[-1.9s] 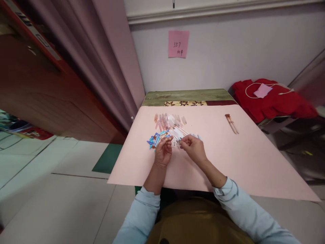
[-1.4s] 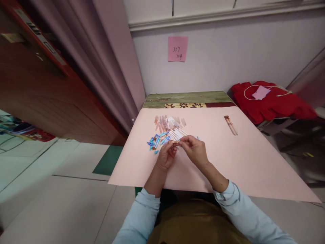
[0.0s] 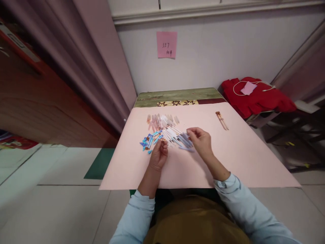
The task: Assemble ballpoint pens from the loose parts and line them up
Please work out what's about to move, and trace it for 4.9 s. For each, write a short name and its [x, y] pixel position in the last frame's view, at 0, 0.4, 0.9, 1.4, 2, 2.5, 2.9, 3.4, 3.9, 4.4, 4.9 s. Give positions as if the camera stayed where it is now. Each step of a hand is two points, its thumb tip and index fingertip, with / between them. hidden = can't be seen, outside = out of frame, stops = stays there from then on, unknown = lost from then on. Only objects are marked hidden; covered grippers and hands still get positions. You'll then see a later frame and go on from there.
beige pen barrel: hidden hidden hidden hidden hidden hidden hidden hidden [178, 127] [182, 140] [189, 148]
right hand: [187, 132]/[186, 132] [203, 141]/[202, 143] [199, 144]/[197, 145] [194, 144]/[195, 147] [196, 146]/[196, 146] [177, 152]/[178, 153] [175, 145]/[177, 147] [182, 131]/[181, 131] [182, 131]/[183, 131] [182, 142]/[181, 143] [192, 151]/[190, 149]

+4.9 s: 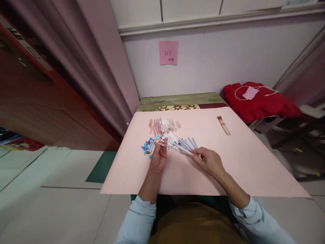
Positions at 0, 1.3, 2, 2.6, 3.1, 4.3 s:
beige pen barrel: [190, 153] [187, 154] [184, 153] [184, 151] [184, 153] [184, 145]
beige and brown pen top section: [161, 143] [161, 144] [162, 144] [167, 145] [168, 146] [170, 140]
left hand: [159, 144]/[160, 142] [158, 145]/[159, 142] [159, 144]/[160, 142] [165, 145]/[167, 145] [165, 145]/[167, 145] [175, 141]/[176, 141]
right hand: [193, 156]/[191, 154] [191, 156]/[188, 154] [188, 155]/[186, 155] [188, 154]/[187, 153] [187, 155]/[186, 153] [189, 148]/[189, 147]

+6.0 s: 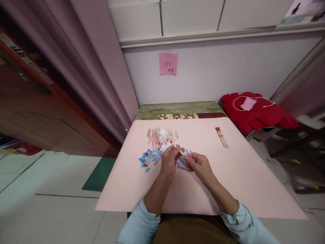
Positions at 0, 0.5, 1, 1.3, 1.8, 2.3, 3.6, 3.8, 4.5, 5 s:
beige pen barrel: [182, 152] [179, 154] [183, 153] [184, 153] [184, 152] [185, 153] [184, 157] [182, 153] [226, 136] [223, 135]
beige and brown pen top section: [174, 145] [174, 146] [177, 145] [179, 145] [178, 145] [179, 147] [178, 150] [177, 147] [223, 130] [221, 130]
left hand: [180, 147]/[180, 148] [179, 149]/[177, 148] [141, 168]/[145, 166] [144, 168]/[147, 166] [150, 161]/[149, 158] [171, 143]/[170, 141] [177, 147]/[176, 144] [176, 146]/[173, 140] [140, 168]/[138, 164] [146, 169]/[144, 166]
right hand: [184, 156]/[186, 163] [182, 158]/[182, 162] [185, 158]/[185, 162] [186, 158]/[186, 162] [188, 158]/[186, 160] [191, 159]/[188, 158] [188, 163]/[190, 164] [188, 161]/[189, 163] [229, 138]/[232, 142] [227, 136]/[229, 141]

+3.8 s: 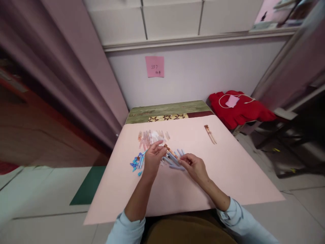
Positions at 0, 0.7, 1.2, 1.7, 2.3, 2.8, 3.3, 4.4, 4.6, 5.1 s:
beige pen barrel: [174, 154] [215, 133] [212, 133] [213, 133] [215, 136] stops
beige and brown pen top section: [168, 148] [212, 128] stops
beige and brown pen top section: hidden hidden hidden hidden hidden hidden [152, 163] [148, 168] stops
left hand: [167, 148]/[163, 142] [132, 173]/[130, 170] [138, 174]/[136, 171] [142, 174]/[142, 171] [143, 162]/[144, 162] [146, 159]/[147, 160] [153, 170]/[154, 163] [148, 171]/[149, 165] [149, 171]/[149, 166] [150, 171]/[150, 169]
right hand: [180, 161]/[181, 162] [218, 135]/[220, 138] [216, 133]/[218, 137] [211, 137]/[218, 136] [196, 157]/[196, 157] [195, 158]/[195, 159] [194, 159]/[194, 159] [162, 167]/[161, 162] [162, 166]/[161, 163] [167, 166]/[165, 165]

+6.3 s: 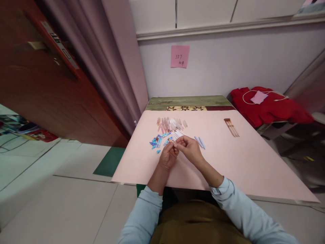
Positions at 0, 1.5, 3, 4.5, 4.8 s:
beige and brown pen top section: [172, 142] [162, 138] [172, 142] [167, 139] [165, 139]
left hand: [173, 142]/[173, 143] [160, 140]/[160, 138] [170, 143]/[172, 140] [166, 141]/[166, 139] [164, 141]/[165, 138]
right hand: [174, 144]/[176, 143] [175, 147]/[176, 148] [180, 144]/[179, 143] [187, 140]/[187, 144] [190, 146]/[189, 147]

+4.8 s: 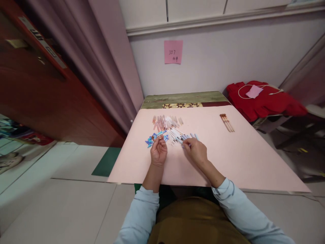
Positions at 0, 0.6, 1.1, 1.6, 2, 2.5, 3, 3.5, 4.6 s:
beige and brown pen top section: [159, 138] [164, 139] [164, 140] [169, 141] [168, 141] [166, 141] [165, 139] [166, 135] [167, 136]
left hand: [159, 139]/[159, 137] [161, 139]/[162, 138] [162, 139]/[163, 139] [168, 141]/[169, 141] [169, 142]/[169, 142] [165, 141]/[166, 140] [163, 140]/[163, 139] [165, 134]/[165, 134] [165, 135]/[166, 135]
right hand: [185, 144]/[184, 145] [176, 145]/[177, 145] [176, 142]/[176, 143] [173, 142]/[172, 142] [172, 142]/[171, 141] [179, 140]/[178, 139] [204, 140]/[202, 140] [201, 142]/[199, 139] [188, 138]/[189, 139]

